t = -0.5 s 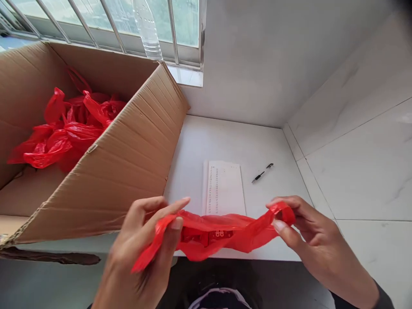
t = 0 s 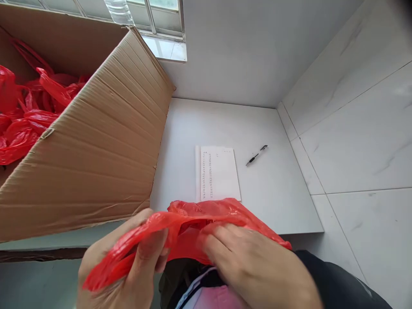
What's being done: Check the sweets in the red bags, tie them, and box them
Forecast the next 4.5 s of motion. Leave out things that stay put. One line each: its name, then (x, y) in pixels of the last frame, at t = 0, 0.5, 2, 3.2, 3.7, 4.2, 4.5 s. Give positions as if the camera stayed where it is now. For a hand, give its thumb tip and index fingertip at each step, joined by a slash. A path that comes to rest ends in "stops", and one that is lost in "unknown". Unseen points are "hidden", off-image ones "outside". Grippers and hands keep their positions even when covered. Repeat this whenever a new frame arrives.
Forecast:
red plastic bag of sweets: (200, 227) (206, 222) (196, 217) (201, 221) (228, 213) (210, 238) (186, 247)
small red sweet packet: hidden hidden (205, 192) (219, 202) hidden hidden hidden

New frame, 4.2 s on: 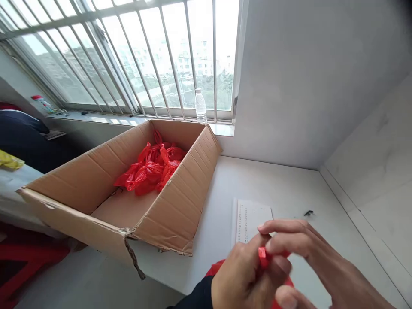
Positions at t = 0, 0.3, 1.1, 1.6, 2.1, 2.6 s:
red plastic bag of sweets: (264, 270) (246, 274) (240, 269) (248, 278) (243, 273) (236, 268)
left hand: (294, 272)/(288, 255) (249, 227)/(263, 244) (221, 252)/(233, 232) (242, 245)/(243, 250) (263, 282)/(263, 271) (237, 227)/(240, 244)
right hand: (276, 279)/(265, 245) (276, 265)/(270, 263) (256, 235)/(257, 244) (260, 240)/(254, 234) (244, 256)/(231, 238) (252, 245)/(246, 246)

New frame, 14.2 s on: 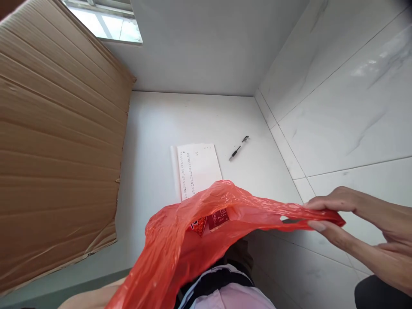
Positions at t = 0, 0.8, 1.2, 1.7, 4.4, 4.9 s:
red plastic bag of sweets: hidden (206, 234) (193, 224) (172, 243) outside outside

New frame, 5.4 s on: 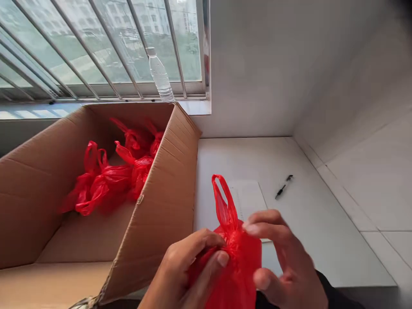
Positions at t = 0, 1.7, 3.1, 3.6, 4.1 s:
red plastic bag of sweets: (233, 262) hidden (249, 254) (235, 259) (245, 255)
right hand: (261, 261)/(251, 230) (340, 259)/(344, 257) (283, 230)/(276, 225) (260, 228)/(250, 227) (270, 226)/(262, 232)

